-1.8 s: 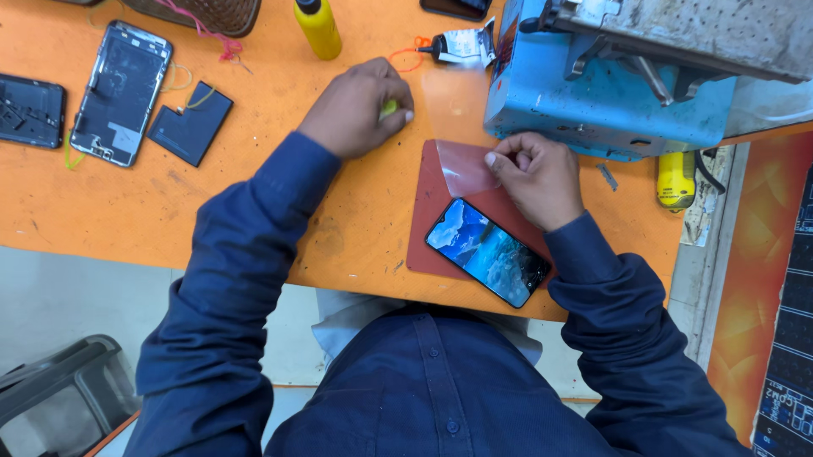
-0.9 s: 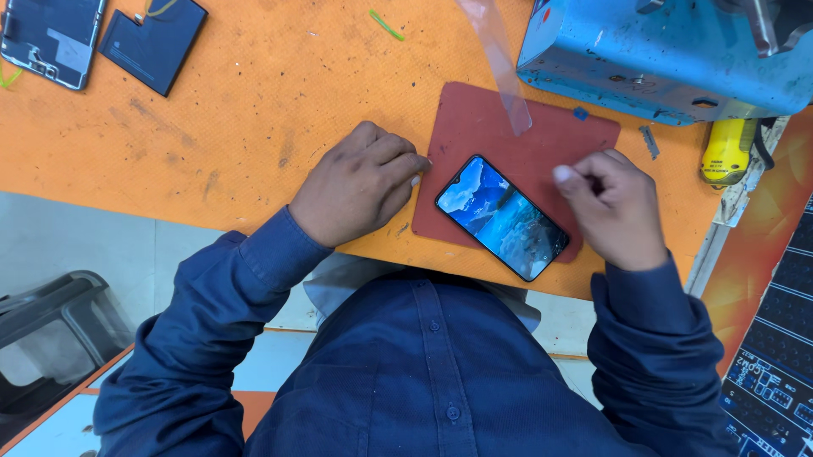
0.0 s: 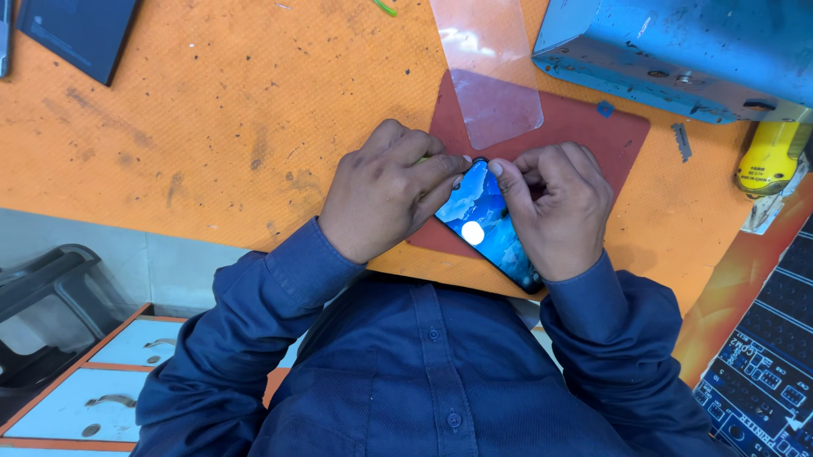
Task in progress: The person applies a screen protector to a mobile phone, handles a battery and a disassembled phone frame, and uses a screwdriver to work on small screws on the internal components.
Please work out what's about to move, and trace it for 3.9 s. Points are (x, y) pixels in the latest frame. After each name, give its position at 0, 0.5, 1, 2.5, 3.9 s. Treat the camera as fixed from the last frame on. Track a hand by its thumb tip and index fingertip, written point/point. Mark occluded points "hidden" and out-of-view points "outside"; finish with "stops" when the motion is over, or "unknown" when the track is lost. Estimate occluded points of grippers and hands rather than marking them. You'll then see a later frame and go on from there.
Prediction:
small yellow-green wire spool: hidden hidden (422, 193) (345, 194) (384, 291)
left hand: (455, 186)/(463, 168) (456, 183)/(461, 164) (459, 210)/(461, 166) (373, 178)/(370, 176) (410, 290)/(406, 282)
right hand: (495, 165)/(518, 172) (499, 156)/(522, 174) (503, 159)/(524, 181) (726, 153)/(721, 144) (716, 161)/(705, 121)

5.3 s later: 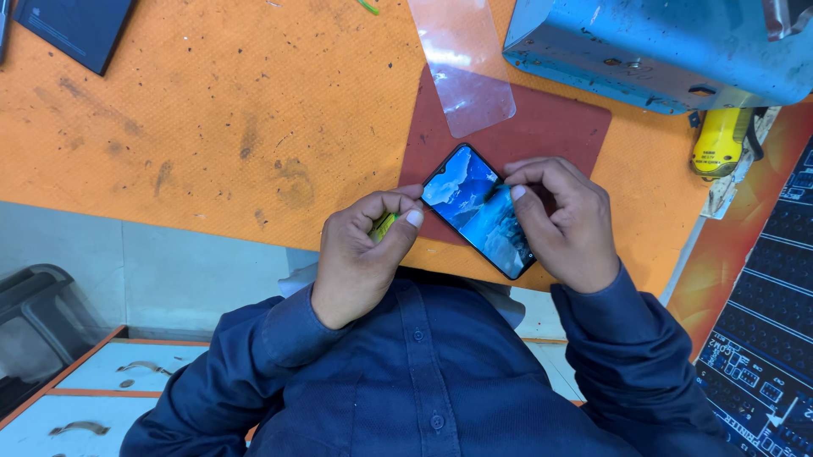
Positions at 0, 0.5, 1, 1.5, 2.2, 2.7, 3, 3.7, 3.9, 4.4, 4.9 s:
half razor blade: (495, 189) (495, 186) (496, 185) hidden hidden hidden hidden (463, 142) stops
left hand: (413, 216)/(417, 217) (441, 248)/(454, 249) (433, 235)/(445, 238) (416, 230)/(426, 233) (405, 225)/(420, 221) stops
right hand: (520, 192)/(515, 183) (526, 180)/(520, 174) (518, 176)/(515, 172) (490, 114)/(486, 110) (497, 150)/(490, 130) (483, 147)/(475, 131) (484, 146)/(474, 131) (481, 134)/(473, 126) stops

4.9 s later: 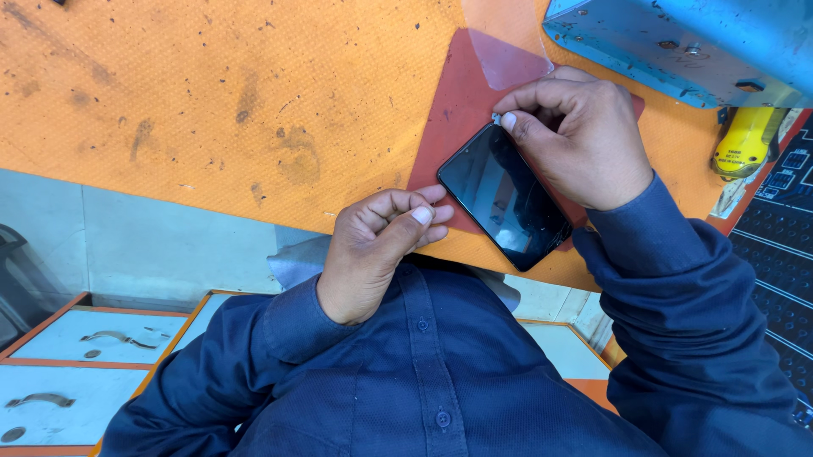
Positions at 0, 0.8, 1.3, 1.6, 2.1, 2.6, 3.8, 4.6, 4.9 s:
left hand: (421, 211)/(435, 209) (428, 223)/(438, 221) (381, 226)/(381, 220) (484, 361)/(493, 349) (483, 292)/(485, 278) (464, 199)/(464, 189) (450, 142)/(451, 113) (447, 150)/(446, 110) (446, 150)/(446, 108)
right hand: (507, 121)/(503, 108) (527, 127)/(536, 95) (546, 301)/(514, 313) (699, 271)/(665, 252) (518, 142)/(513, 139) (479, 112)/(500, 119) (521, 117)/(543, 142) (517, 124)/(536, 158) (519, 123)/(538, 158)

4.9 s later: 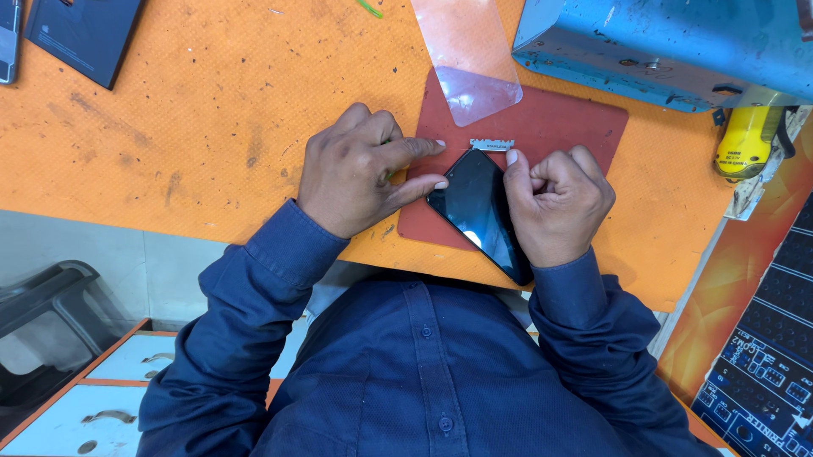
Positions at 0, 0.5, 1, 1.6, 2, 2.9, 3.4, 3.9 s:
left hand: (439, 188)/(436, 149) (438, 187)/(435, 146) (439, 184)/(425, 147) (439, 186)/(417, 151) (439, 186)/(416, 152) (438, 186)/(417, 160) (400, 192)/(420, 169) (402, 198)/(417, 169)
right hand: (513, 154)/(535, 188) (516, 153)/(537, 188) (516, 155)/(539, 190) (520, 156)/(542, 192) (524, 158)/(545, 194) (531, 164)/(548, 197) (591, 162)/(604, 180) (513, 188)/(519, 153)

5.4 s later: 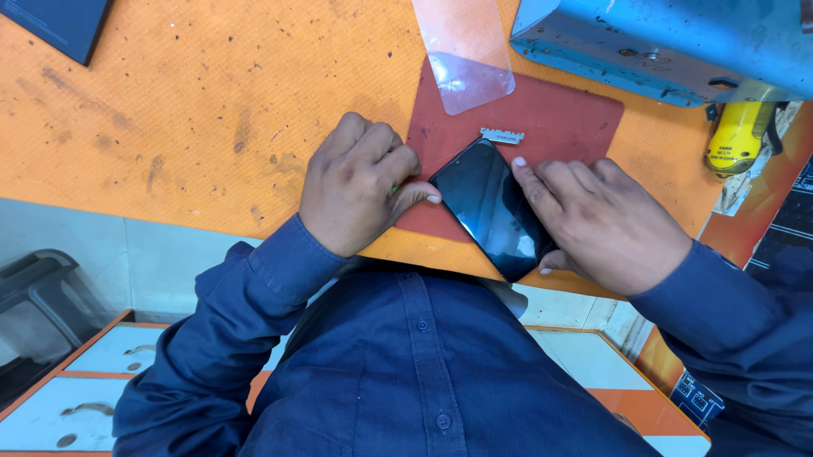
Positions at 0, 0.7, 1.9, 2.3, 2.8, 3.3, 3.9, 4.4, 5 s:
black smartphone: (493, 209) (498, 206) (502, 206) (506, 202) (508, 199) (513, 200) (514, 197) (514, 196) (532, 203)
small yellow-green wire spool: hidden (401, 197) hidden hidden hidden hidden hidden hidden (434, 178)
left hand: (435, 195)/(411, 169) (438, 192)/(418, 172) (439, 185)/(394, 171) (447, 186)/(429, 160) (452, 176)/(435, 152) (453, 179)/(431, 154) (471, 210)/(472, 160) (470, 209)/(470, 159) (474, 171)/(474, 153)
right hand: (548, 271)/(525, 167) (549, 271)/(530, 177) (550, 271)/(530, 166) (549, 269)/(546, 198) (566, 262)/(564, 198) (568, 264)/(565, 193) (568, 260)/(557, 210) (568, 285)/(583, 291) (713, 265)/(749, 258)

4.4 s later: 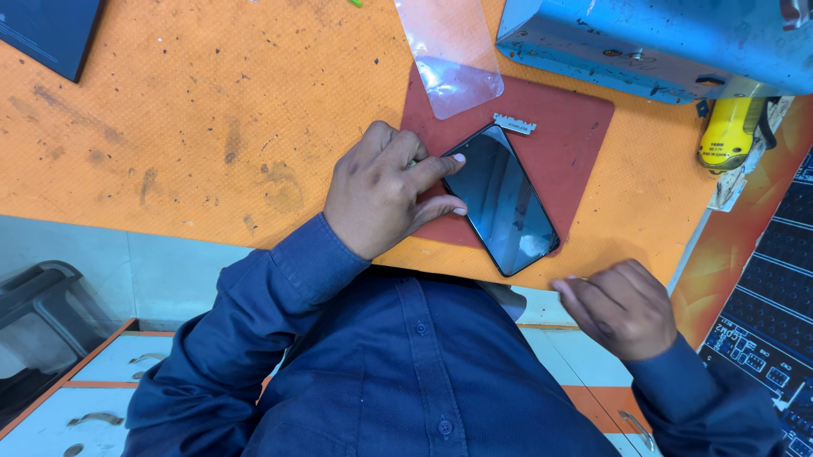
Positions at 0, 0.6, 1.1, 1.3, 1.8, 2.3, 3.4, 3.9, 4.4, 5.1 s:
black smartphone: (500, 199) (526, 211) (528, 229) (526, 242) (524, 248) hidden hidden hidden hidden hidden
half razor blade: (514, 123) (514, 123) (514, 123) (517, 132) (513, 138) (488, 173) stops
small yellow-green wire spool: hidden (414, 179) (441, 146) (446, 140) (443, 134) hidden hidden hidden hidden (343, 118)
left hand: (458, 213)/(457, 163) (460, 176)/(459, 158) (487, 153)/(488, 124) (497, 147)/(495, 126) (497, 153)/(492, 142) (480, 196)/(467, 193) (467, 189)/(447, 190) (464, 193)/(442, 192) (395, 129)/(362, 111) outside
right hand: (562, 286)/(577, 291) (708, 261)/(743, 254) (497, 261)/(553, 181) (513, 246)/(538, 201) (527, 238)/(520, 201) outside (530, 240)/(529, 230) (510, 234)/(511, 223) stops

